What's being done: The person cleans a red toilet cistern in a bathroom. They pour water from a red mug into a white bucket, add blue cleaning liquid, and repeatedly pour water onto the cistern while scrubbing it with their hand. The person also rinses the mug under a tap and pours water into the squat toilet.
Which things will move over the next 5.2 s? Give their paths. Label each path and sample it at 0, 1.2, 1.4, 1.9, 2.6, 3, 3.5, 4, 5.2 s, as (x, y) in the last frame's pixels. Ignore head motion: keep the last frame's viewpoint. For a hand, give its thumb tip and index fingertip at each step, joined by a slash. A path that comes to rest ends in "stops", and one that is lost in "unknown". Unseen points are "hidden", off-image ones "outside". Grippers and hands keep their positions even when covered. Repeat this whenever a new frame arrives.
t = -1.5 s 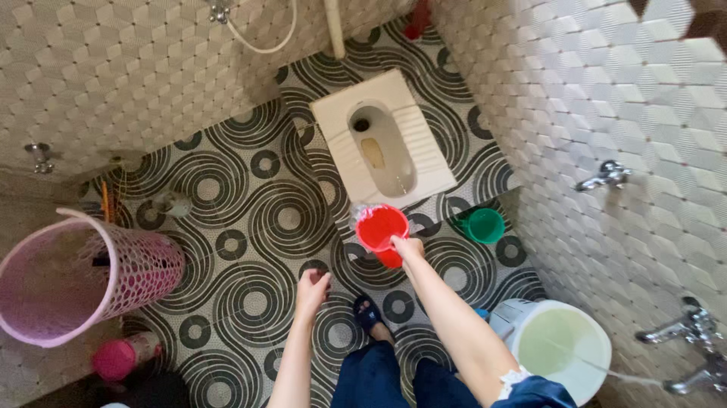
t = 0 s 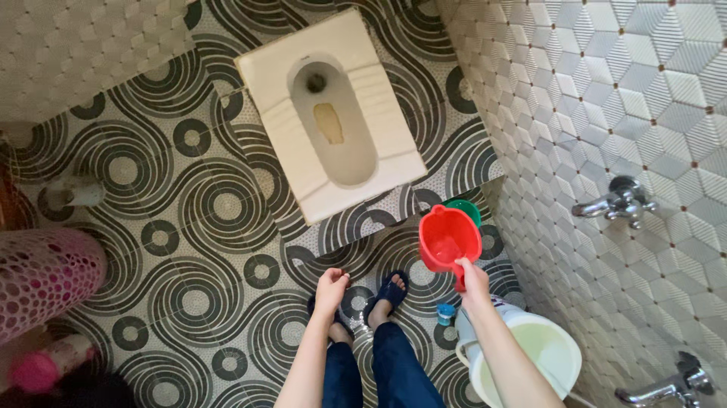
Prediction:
red plastic mug: (450, 239) (459, 218) (514, 142) (502, 237) outside (495, 311) (474, 385) (500, 354) (445, 390)
left hand: (347, 273)/(345, 271) (356, 274)/(356, 273) (349, 277)/(349, 277) (331, 264)/(331, 264) (272, 253)/(276, 250) (326, 271)/(326, 267) (396, 327)/(395, 319) (417, 304)/(416, 300) (279, 371)/(281, 351)
right hand: (459, 256)/(458, 258) (464, 196)/(469, 192) (519, 152)/(524, 145) (497, 254)/(498, 253) outside (494, 335)/(492, 327) (461, 390)/(474, 395) (475, 354)/(477, 352) outside

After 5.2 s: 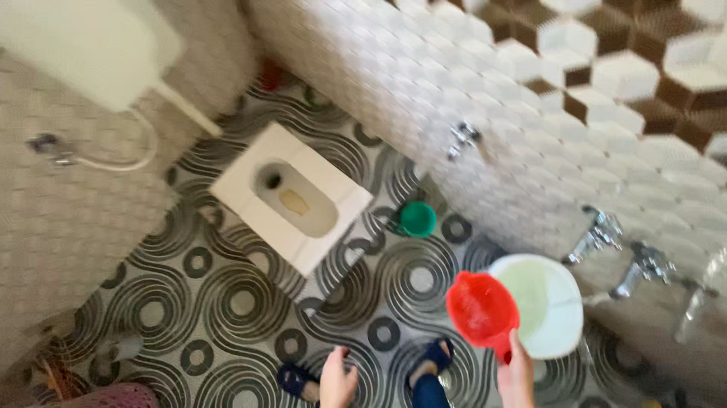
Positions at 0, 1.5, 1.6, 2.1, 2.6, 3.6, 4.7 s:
red plastic mug: (483, 311) (128, 124) (109, 98) outside outside stops
left hand: (354, 363)/(348, 346) outside outside outside outside outside outside
right hand: (516, 329)/(509, 323) (156, 147)/(163, 143) (136, 122)/(144, 116) outside outside outside outside

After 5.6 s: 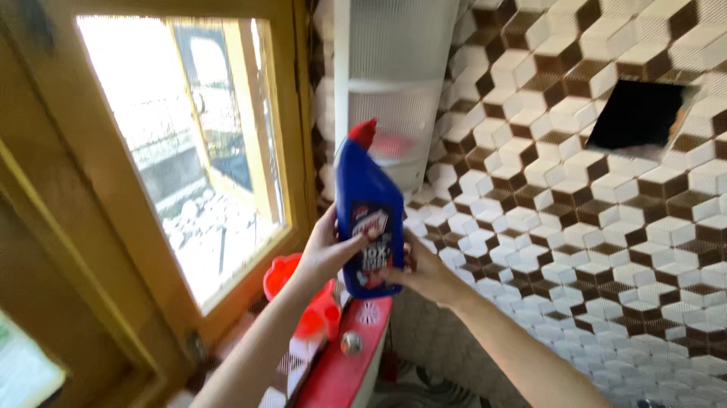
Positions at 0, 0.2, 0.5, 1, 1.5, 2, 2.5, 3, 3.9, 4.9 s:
red plastic mug: (300, 295) (300, 295) (300, 295) (300, 295) (300, 295) (295, 284) (298, 286) (308, 297) (282, 380) (338, 407)
blue toilet cleaner bottle: (370, 218) (384, 94) outside outside outside hidden hidden hidden hidden hidden
small red bottle cap: (363, 133) outside hidden hidden hidden hidden hidden hidden hidden hidden
left hand: (373, 230)/(364, 203) (359, 131)/(339, 103) (311, 90)/(299, 42) (356, 107)/(355, 52) (353, 120)/(356, 63) (251, 263)/(243, 247) (268, 352)/(254, 324) (276, 312)/(264, 290) outside/(161, 394) (274, 395)/(248, 361)
right hand: (380, 272)/(384, 226) (383, 148)/(400, 127) outside outside outside (328, 305)/(332, 313) (332, 277)/(336, 294) (347, 286)/(351, 304) (323, 352)/(327, 370) (346, 365)/(352, 384)

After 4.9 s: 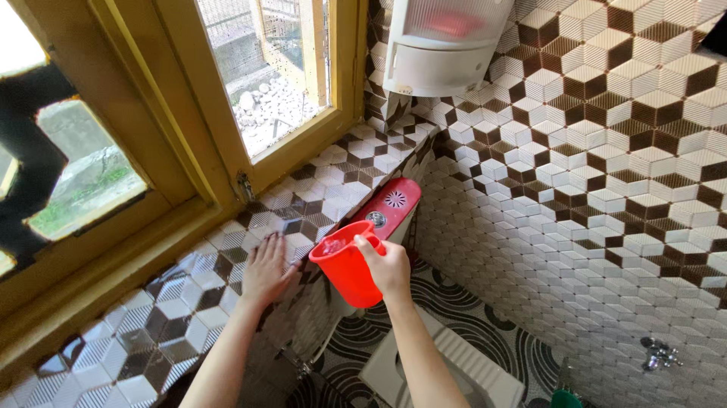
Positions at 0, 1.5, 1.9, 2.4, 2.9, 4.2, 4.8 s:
red plastic mug: (349, 264) (378, 187) (386, 222) (361, 207) (361, 236) (277, 293) (285, 294)
left hand: (297, 262)/(278, 233) (359, 184)/(359, 163) (383, 165)/(381, 143) (304, 238)/(315, 206) (302, 236)/(298, 208) (245, 292)/(221, 253) (232, 259)/(201, 237)
right hand: (360, 238)/(364, 256) (412, 209)/(404, 221) (414, 250)/(405, 261) (376, 216)/(387, 227) (398, 251)/(392, 261) (301, 270)/(317, 276) (345, 288)/(342, 294)

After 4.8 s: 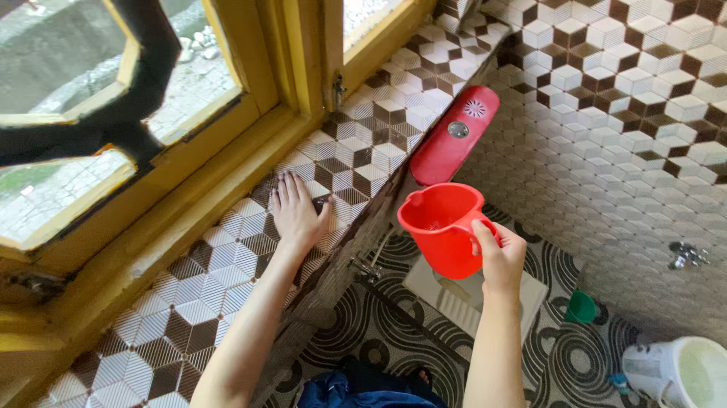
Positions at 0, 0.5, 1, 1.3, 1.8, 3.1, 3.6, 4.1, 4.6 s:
red plastic mug: (444, 229) (443, 241) (444, 244) (444, 238) (457, 247) (448, 223) (442, 235) (451, 246) (450, 249)
left hand: (328, 197)/(291, 173) (400, 222)/(401, 187) (374, 166)/(364, 137) (352, 214)/(373, 182) (364, 186)/(350, 157) (318, 227)/(285, 199) (357, 201)/(347, 171) (336, 182)/(311, 158) (312, 213)/(292, 184)
right hand: (479, 223)/(471, 229) (486, 241)/(475, 245) (483, 244)/(473, 249) (479, 239)/(470, 242) (487, 245)/(479, 254) (488, 211)/(477, 219) (486, 224)/(474, 232) (490, 236)/(480, 249) (491, 241)/(479, 252)

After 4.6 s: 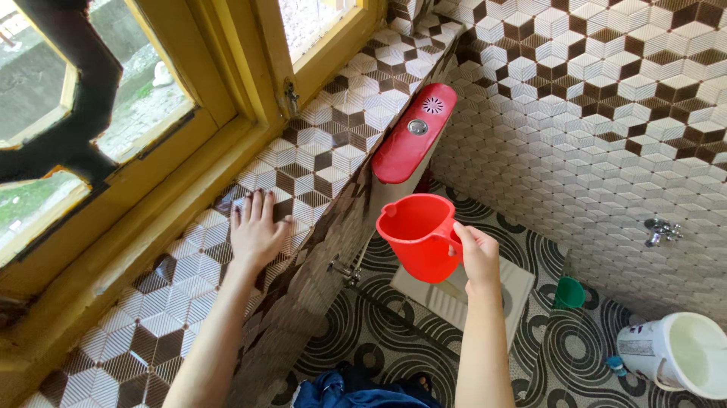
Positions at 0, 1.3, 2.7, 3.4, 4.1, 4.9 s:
red plastic mug: (420, 236) (425, 247) (446, 221) (440, 205) (438, 209) (434, 207)
left hand: (286, 214)/(265, 187) (329, 199)/(340, 167) (252, 245)/(208, 250) (320, 201)/(309, 187) (356, 189)/(348, 153) (365, 177)/(353, 150)
right hand: (458, 224)/(448, 236) (462, 235)/(452, 246) (478, 205)/(470, 216) (477, 194)/(468, 207) stops

